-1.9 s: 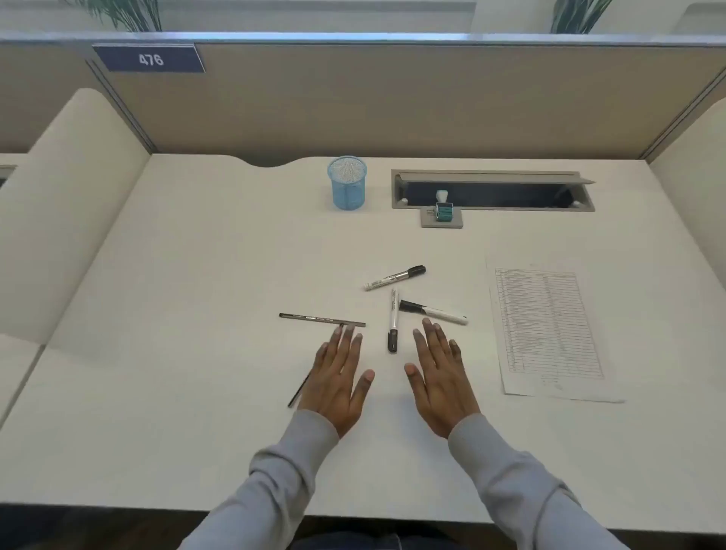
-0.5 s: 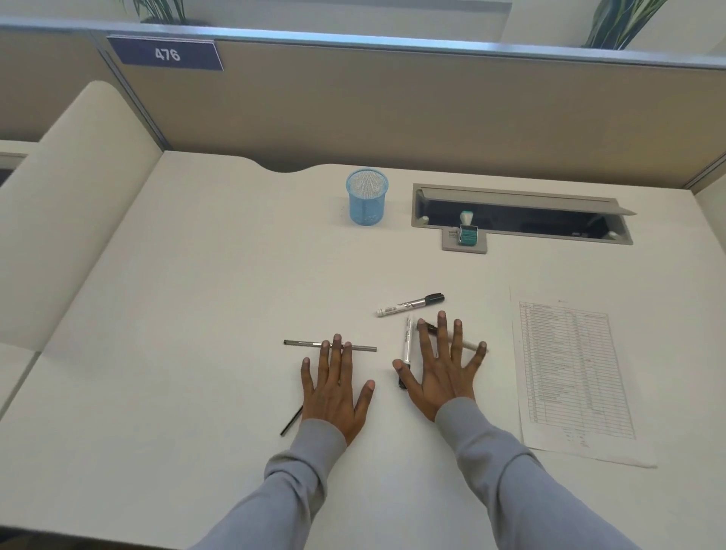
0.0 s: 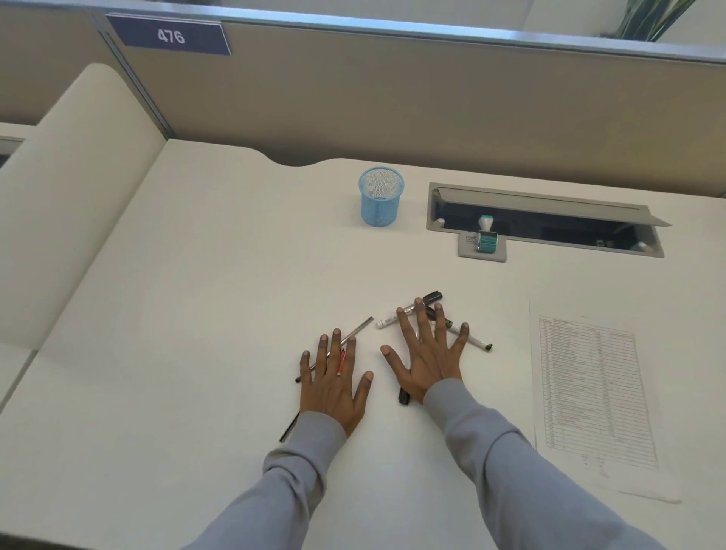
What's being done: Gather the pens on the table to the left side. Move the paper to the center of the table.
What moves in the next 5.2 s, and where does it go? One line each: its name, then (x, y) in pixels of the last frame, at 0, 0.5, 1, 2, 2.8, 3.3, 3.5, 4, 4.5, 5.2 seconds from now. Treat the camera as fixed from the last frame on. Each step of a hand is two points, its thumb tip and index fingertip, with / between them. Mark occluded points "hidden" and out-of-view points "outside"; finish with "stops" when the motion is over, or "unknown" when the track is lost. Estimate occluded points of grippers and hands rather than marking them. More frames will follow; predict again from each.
white marker with black cap: (410, 310) (363, 320) (358, 318) (336, 301) (330, 303) stops
slim white marker with black cap: (457, 330) (409, 334) (400, 331) (370, 328) stops
white marker with black cap: (406, 380) (362, 387) (352, 390) stops
thick marker with red cap: (340, 364) (329, 354) (318, 344) (299, 350) (290, 344) stops
slim marker with red cap: hidden hidden (376, 373) (351, 358) (349, 369) (349, 369) (349, 369) (349, 369) (349, 369) hidden
thin black and silver pen: (335, 349) (311, 329) (303, 317) stops
thin black and silver pen: (293, 423) (281, 422) (269, 420) (281, 365) stops
printed paper sheet: (599, 397) (599, 397) (599, 397) (599, 397) (561, 393) (482, 377) (478, 375) (470, 373) stops
left hand: (364, 373)/(347, 340) (328, 344)/(315, 315) (328, 373)/(304, 344) (365, 355)/(344, 318) (448, 406)/(434, 362) (428, 391)/(428, 355) (425, 386)/(427, 352) (428, 391)/(428, 351) (425, 390)/(428, 351) (445, 306)/(445, 291)
right hand: (388, 344)/(403, 308) (351, 351)/(357, 323) (375, 360)/(385, 328) (426, 363)/(436, 328) (503, 408)/(519, 379) (440, 399)/(443, 364) (470, 395)/(480, 362) (515, 407)/(528, 391) (530, 407)/(535, 390) (512, 310)/(514, 302)

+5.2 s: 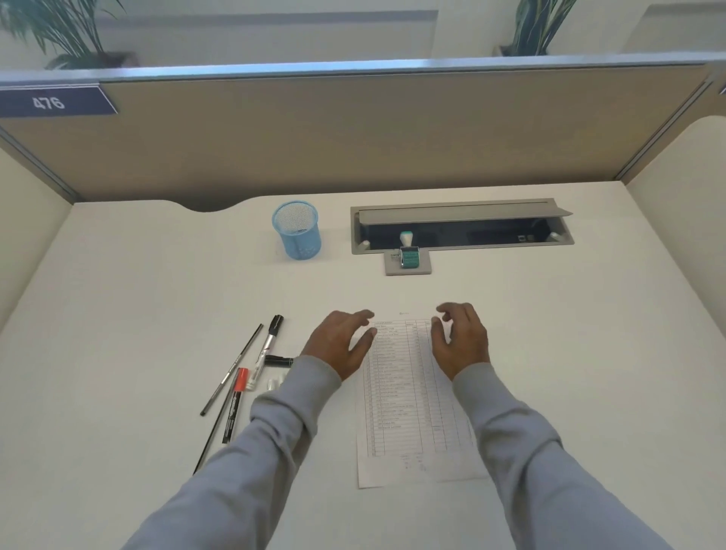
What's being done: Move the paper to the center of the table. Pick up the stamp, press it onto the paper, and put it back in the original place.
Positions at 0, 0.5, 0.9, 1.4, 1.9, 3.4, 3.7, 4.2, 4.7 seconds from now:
teal and white stamp: (408, 252) (408, 250) (406, 250) (420, 252) (430, 277) (414, 261) (414, 262) (432, 272) (459, 338)
left hand: (370, 331)/(369, 315) (387, 282)/(377, 257) (398, 284)/(387, 247) (397, 279)/(390, 250) (401, 263)/(390, 256) (398, 244)/(389, 252) (398, 246)/(389, 252) (400, 255)/(390, 251) (393, 337)/(385, 314)
right hand: (438, 322)/(439, 314) (407, 245)/(418, 244) (393, 240)/(405, 250) (414, 243)/(422, 248) (421, 274)/(431, 275) (406, 259)/(415, 256) (407, 260)/(416, 257) (419, 266)/(430, 264) (446, 333)/(456, 335)

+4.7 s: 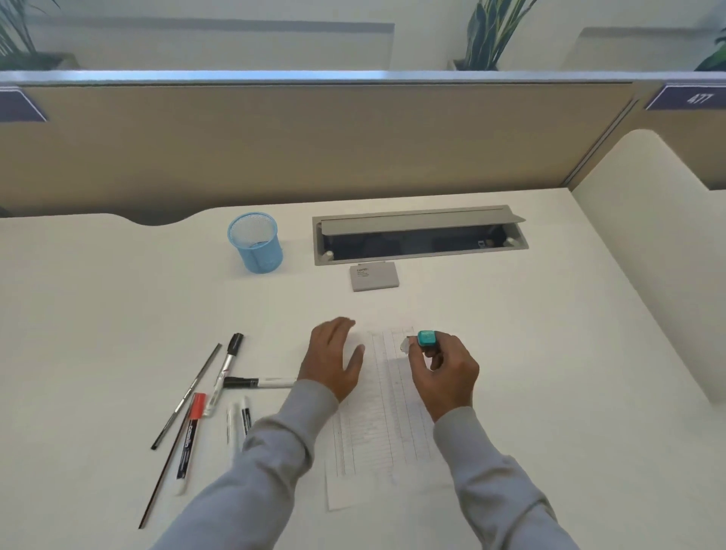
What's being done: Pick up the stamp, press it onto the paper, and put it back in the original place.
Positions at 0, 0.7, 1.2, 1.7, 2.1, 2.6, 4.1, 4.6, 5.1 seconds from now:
teal and white stamp: (424, 346) (447, 475) (445, 480) (445, 483) (452, 469) (426, 377) (372, 269) stops
left hand: (359, 349)/(350, 325) (347, 431)/(339, 397) (348, 432)/(338, 401) (349, 433)/(337, 402) (350, 431)/(338, 398) (352, 404)/(343, 375) (364, 285)/(347, 267) (363, 288)/(350, 271) (361, 289)/(347, 277)
right hand: (411, 342)/(421, 343) (433, 471)/(448, 472) (432, 476)/(448, 476) (433, 476)/(445, 474) (437, 457)/(449, 462) (412, 370)/(422, 378) (360, 257)/(378, 267) (394, 267)/(396, 271) (394, 277)/(401, 273)

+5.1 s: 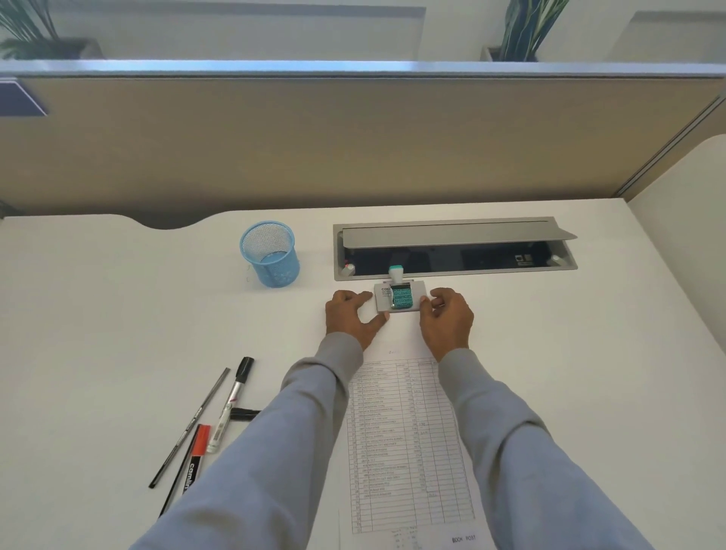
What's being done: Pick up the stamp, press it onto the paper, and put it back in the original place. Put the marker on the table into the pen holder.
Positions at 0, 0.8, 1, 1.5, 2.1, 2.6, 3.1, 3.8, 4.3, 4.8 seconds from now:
slim white marker with black cap: (251, 415) (251, 415) (251, 415) (251, 415) (277, 427) (291, 451) (307, 445) (310, 458) (313, 350) (295, 217)
white marker with black cap: (226, 538) (226, 538) (226, 538) (226, 538) (223, 530) (241, 524) (230, 514) (207, 441) (222, 368) (226, 228)
slim marker with red cap: (248, 526) (248, 526) (248, 526) (248, 526) (248, 526) (248, 526) (248, 526) (297, 488) (294, 354) (276, 211)
left hand: (385, 312)/(369, 296) (278, 426)/(271, 409) (263, 472)/(250, 448) (240, 500)/(235, 477) outside/(239, 512) (229, 497)/(247, 487) (230, 493)/(249, 489) (227, 441)/(216, 391) (236, 360)/(217, 324) (225, 225)/(202, 194)
right hand: (423, 298)/(431, 294) (332, 438)/(334, 423) (299, 480)/(303, 463) (282, 458)/(280, 440) (293, 433)/(284, 415) (291, 473)/(291, 451) (310, 451)/(292, 437) (315, 447)/(312, 451) (301, 357)/(300, 345) (277, 218)/(284, 216)

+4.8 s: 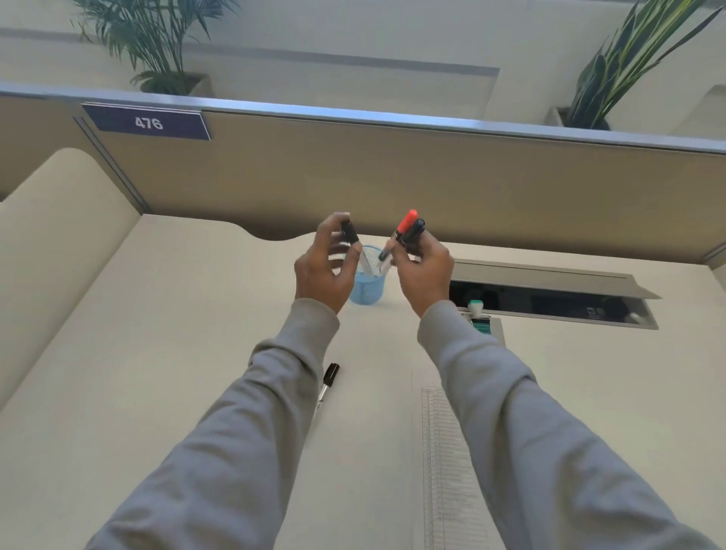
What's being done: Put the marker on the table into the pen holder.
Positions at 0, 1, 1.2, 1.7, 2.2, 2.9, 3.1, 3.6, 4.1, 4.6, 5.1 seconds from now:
white marker with black cap: (323, 391) (323, 391) (323, 391) (323, 391) (326, 405) (372, 436) (386, 372) (391, 249) (378, 270) stops
slim white marker with black cap: (403, 245) (367, 257) stops
white marker with black cap: (360, 247) (351, 263) stops
thick marker with red cap: (280, 474) (280, 474) (280, 474) (280, 474) (281, 448) (317, 422) (333, 378) (352, 254) (357, 258) (366, 277) (365, 278)
slim marker with red cap: (395, 238) (359, 254) stops
left hand: (355, 245)/(345, 218) (348, 262)/(342, 243) (343, 265)/(328, 245) (292, 368)/(287, 354) (298, 433)/(289, 424) (325, 415)/(320, 408) (341, 368)/(340, 371) (350, 254)/(339, 244) (356, 257)/(347, 242) (365, 285)/(360, 274) (312, 343)/(308, 344)
right hand: (392, 244)/(396, 242) (388, 277)/(396, 254) (369, 328)/(370, 311) (324, 383)/(345, 373) (326, 385)/(344, 392) (372, 418)/(380, 426) (390, 361)/(397, 367) (397, 246)/(404, 245) (386, 274)/(398, 265) (383, 313)/(390, 299) (362, 391)/(360, 379)

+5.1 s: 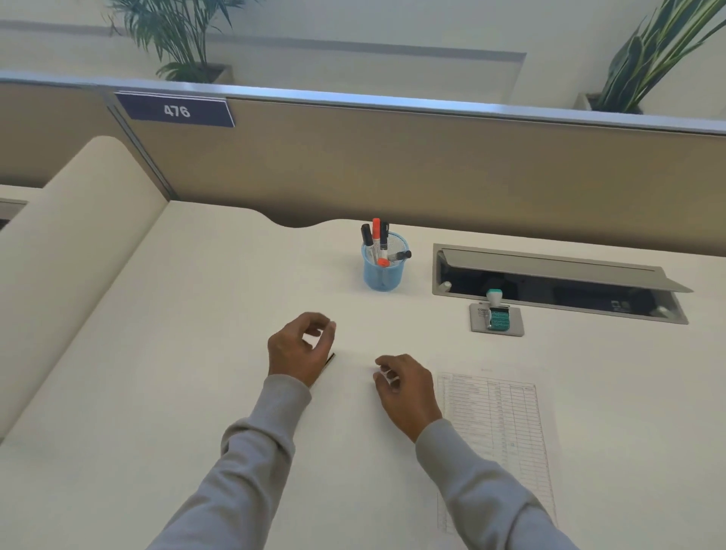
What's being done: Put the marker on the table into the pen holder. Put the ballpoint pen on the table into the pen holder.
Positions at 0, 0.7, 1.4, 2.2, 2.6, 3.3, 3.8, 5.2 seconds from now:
thin black and silver pen: (329, 359) (329, 359) (329, 359) (329, 359) (300, 402) (348, 368) (385, 314) (392, 229)
thin black and silver pen: hidden (277, 457) (315, 439) (338, 479) (355, 483) (393, 385) (390, 329) (399, 230)
left hand: (331, 325)/(328, 326) (340, 446)/(341, 433) (316, 437)/(315, 434) (283, 438)/(268, 422) (289, 444)/(287, 435) (336, 353)/(326, 343) (383, 298)/(374, 288) (364, 339)/(347, 321)
right hand: (379, 374)/(377, 363) (379, 434)/(377, 415) (352, 439)/(356, 430) (348, 429)/(361, 433) (357, 433)/(367, 445) (393, 364)/(396, 351) (381, 318)/(387, 310) (399, 235)/(414, 219)

